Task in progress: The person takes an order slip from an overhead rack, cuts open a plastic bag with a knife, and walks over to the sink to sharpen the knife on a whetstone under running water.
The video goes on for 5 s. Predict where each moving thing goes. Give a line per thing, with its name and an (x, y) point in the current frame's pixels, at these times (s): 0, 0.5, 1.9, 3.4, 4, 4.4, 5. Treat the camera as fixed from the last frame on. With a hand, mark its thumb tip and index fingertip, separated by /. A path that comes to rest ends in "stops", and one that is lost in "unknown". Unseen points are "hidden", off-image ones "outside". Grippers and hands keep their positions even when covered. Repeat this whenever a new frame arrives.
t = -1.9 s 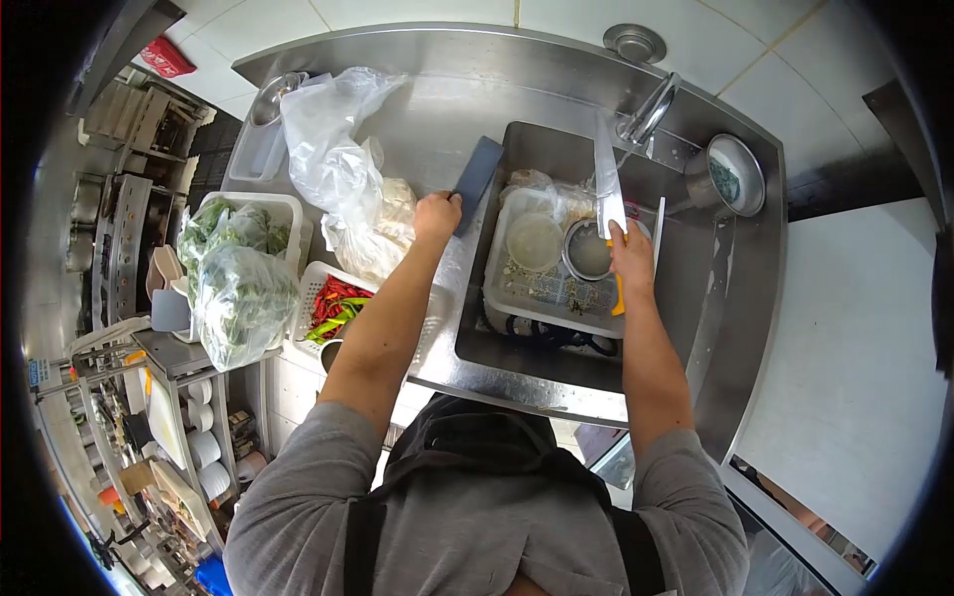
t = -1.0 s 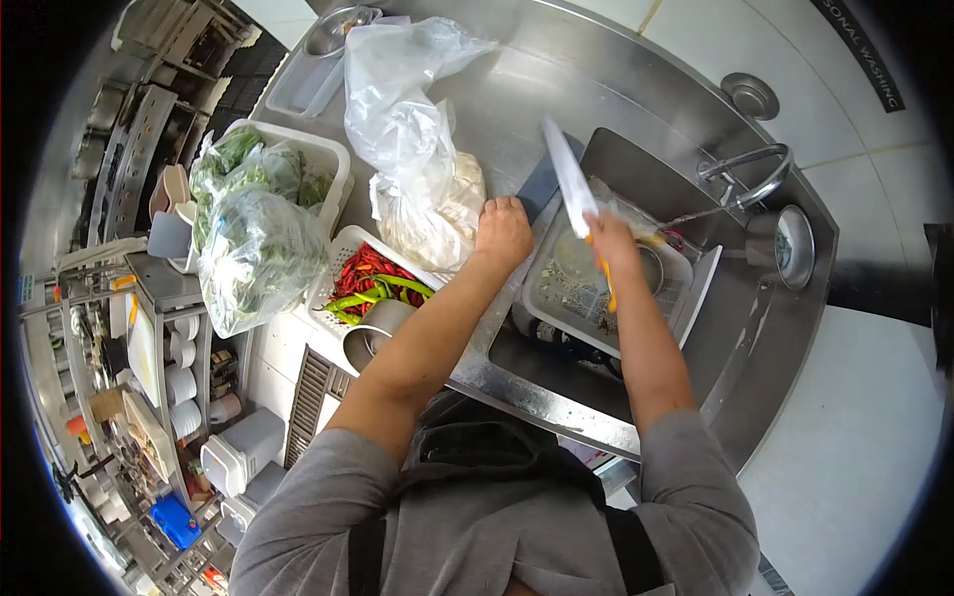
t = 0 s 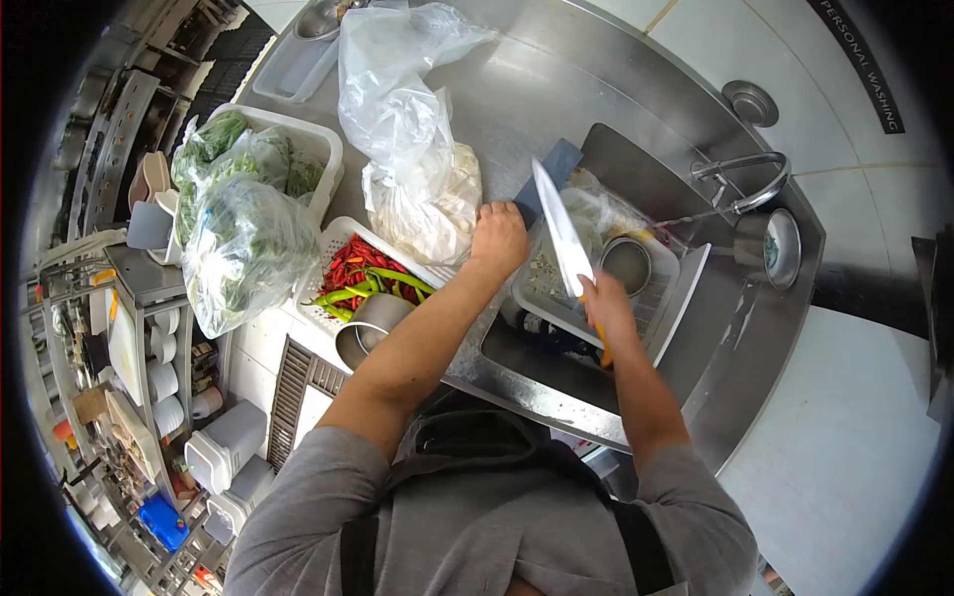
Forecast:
chef's knife with orange handle: (572, 262) (569, 280) (579, 160) (580, 286) (577, 283) (616, 197) (709, 223)
left hand: (515, 228)/(506, 215) (514, 227)/(505, 213) (517, 227)/(507, 213) (517, 225)/(507, 212) (517, 225)/(508, 212) (536, 233)/(516, 202) (548, 161)/(569, 159)
right hand: (580, 266)/(585, 278) (578, 284)/(582, 292) (587, 172)/(594, 188) (589, 294)/(591, 296) (583, 290)/(587, 293) (620, 206)/(621, 221) (699, 262)/(713, 245)

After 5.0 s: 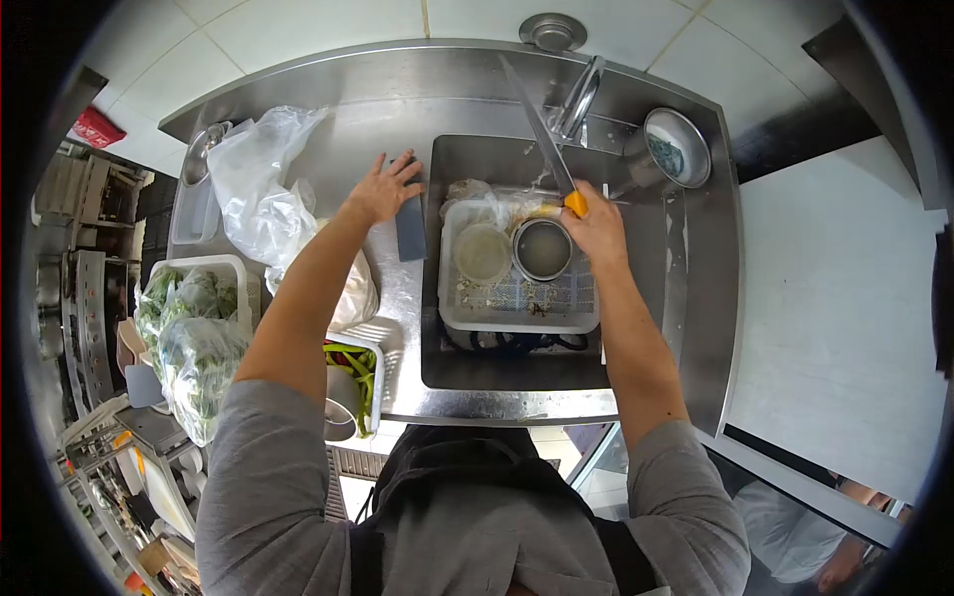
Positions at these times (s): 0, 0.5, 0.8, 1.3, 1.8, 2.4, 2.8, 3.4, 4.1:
chef's knife with orange handle: (558, 167) (553, 209) (487, 263) (440, 188) (423, 180) (421, 183) (441, 211) (442, 199) (414, 189)
left hand: (399, 196)/(418, 184) (419, 235)/(393, 227) (415, 254)/(391, 245) stops
right hand: (567, 208)/(575, 184) (550, 257)/(562, 233) (512, 309)/(512, 283) (454, 228)/(454, 207) (437, 217)/(436, 198) (438, 215)/(436, 196) (458, 248)/(456, 227) (457, 234)/(457, 215) (431, 215)/(428, 198)

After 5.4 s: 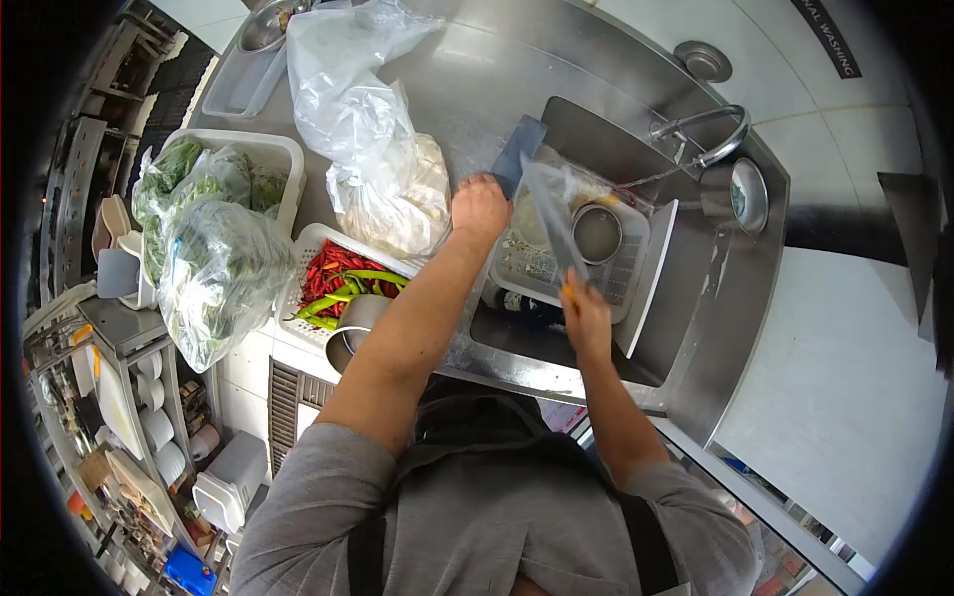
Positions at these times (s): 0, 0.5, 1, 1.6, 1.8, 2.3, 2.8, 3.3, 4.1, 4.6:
chef's knife with orange handle: (562, 243) (558, 167) (545, 132) (542, 132) (555, 222) (546, 161) (591, 161) (650, 204) (584, 242) (564, 197)
blue-grey rectangular whetstone: (511, 159) (512, 162) (513, 159) (512, 162) (513, 158) (513, 162) (516, 159) (511, 177) (522, 136) (510, 162)
left hand: (508, 203)/(484, 184) (509, 205)/(485, 186) (508, 205)/(485, 187) (508, 205)/(484, 187) (509, 203)/(484, 186) (509, 204)/(485, 186) (513, 203)/(485, 180) (519, 150)/(547, 152) (513, 167)/(491, 148) (500, 199)/(479, 181)
right hand: (564, 291)/(570, 266) (558, 212)/(564, 191) (547, 170)/(551, 148) (544, 171)/(550, 151) (558, 259)/(564, 235) (549, 204)/(554, 183) (587, 194)/(601, 178) (646, 225)/(642, 226) (588, 259)/(586, 271) (567, 202)/(573, 215)

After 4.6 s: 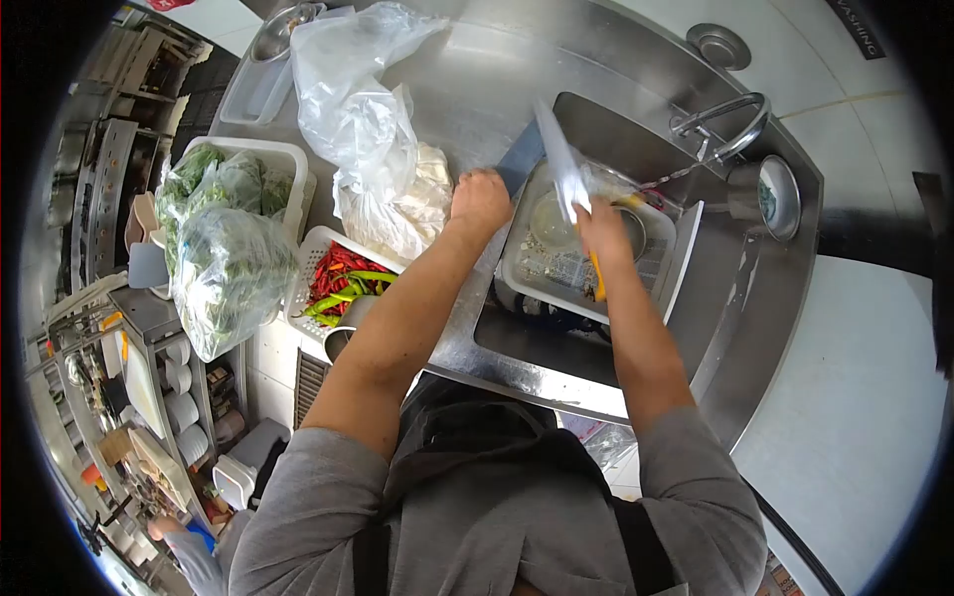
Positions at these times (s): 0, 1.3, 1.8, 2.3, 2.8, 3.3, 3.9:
chef's knife with orange handle: (572, 198) (561, 125) (556, 134) (571, 195) (568, 230) (636, 223) (692, 154)
blue-grey rectangular whetstone: (516, 162) (516, 160) (516, 163) (516, 162) (518, 158) (493, 142) (504, 161)
left hand: (506, 201)/(484, 183) (506, 203)/(488, 183) (505, 202)/(487, 182) (503, 199)/(486, 184) (506, 202)/(486, 182) (521, 184)/(483, 152) (484, 124)/(507, 114)
right hand: (574, 203)/(583, 217) (565, 134)/(578, 147) (559, 151)/(572, 163) (572, 205)/(582, 210) (573, 236)/(580, 238) (625, 237)/(631, 245) (685, 208)/(702, 188)

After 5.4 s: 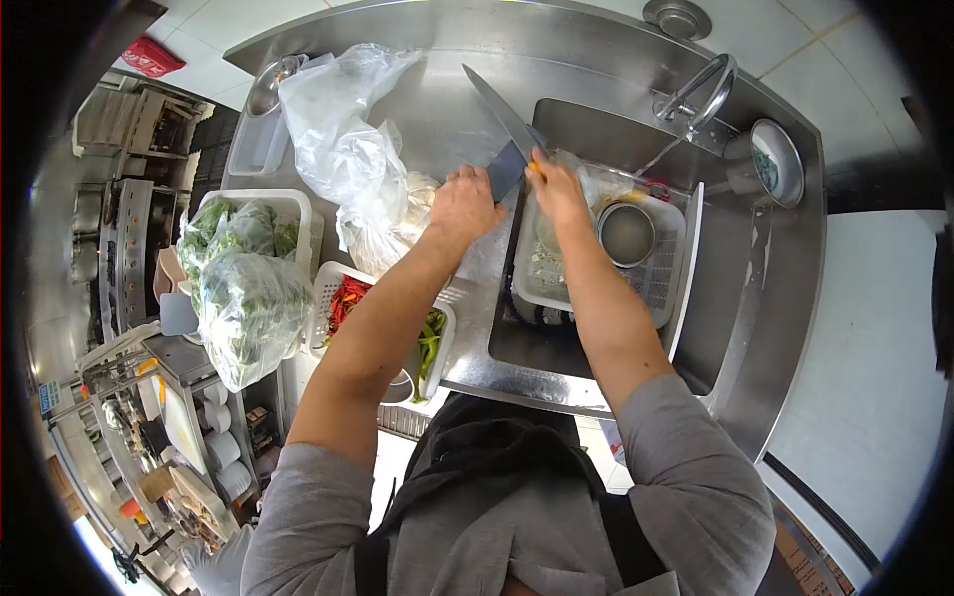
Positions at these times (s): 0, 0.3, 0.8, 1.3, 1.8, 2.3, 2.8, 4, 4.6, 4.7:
chef's knife with orange handle: (517, 134) (561, 216) (606, 175) (690, 362) (707, 389) (699, 406) (692, 369) (667, 130) (730, 274) (725, 278)
blue-grey rectangular whetstone: (504, 170) (505, 167) (514, 180) (845, 333) hidden hidden hidden hidden hidden hidden
left hand: (497, 208)/(475, 180) (496, 207)/(474, 181) (514, 210)/(489, 205) (809, 371)/(788, 339) unknown
right hand: (532, 177)/(538, 158) (570, 263)/(575, 238) (606, 223)/(617, 212) (672, 381)/(689, 367) (682, 438)/(696, 417) (679, 449)/(693, 430) (682, 400)/(694, 384) (689, 195)/(695, 164) (729, 332)/(740, 310) (724, 336)/(735, 315)

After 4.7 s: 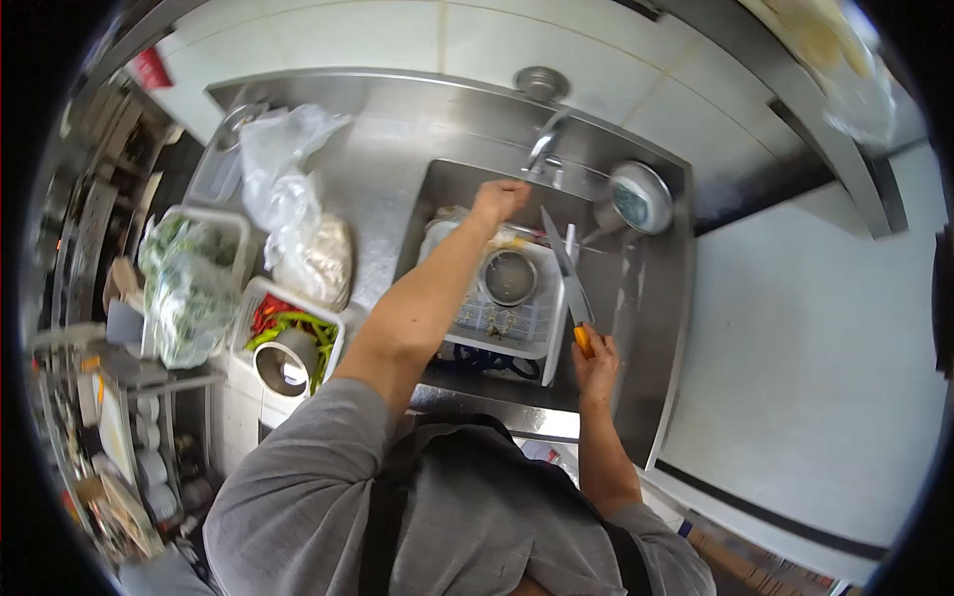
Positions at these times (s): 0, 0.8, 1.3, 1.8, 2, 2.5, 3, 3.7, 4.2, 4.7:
chef's knife with orange handle: (574, 294) (452, 298) (450, 361) (541, 384) (558, 383) (581, 390) (585, 401) (386, 398) (242, 445) (227, 406)
left hand: (529, 189)/(528, 189) (231, 342)/(226, 315) (224, 363)/(222, 342) (510, 207)/(511, 203) (553, 206)/(551, 207) (562, 186)/(560, 184) (566, 192)/(564, 187) (166, 422)/(164, 398) (335, 537)/(340, 537) (355, 533)/(366, 526)
right hand: (579, 345)/(586, 324) (456, 354)/(471, 326) (443, 394)/(458, 376) (523, 418)/(536, 404) (542, 426)/(558, 411) (566, 429)/(579, 416) (569, 439)/(582, 428) (404, 422)/(391, 397) (250, 442)/(243, 435) (231, 410)/(230, 405)

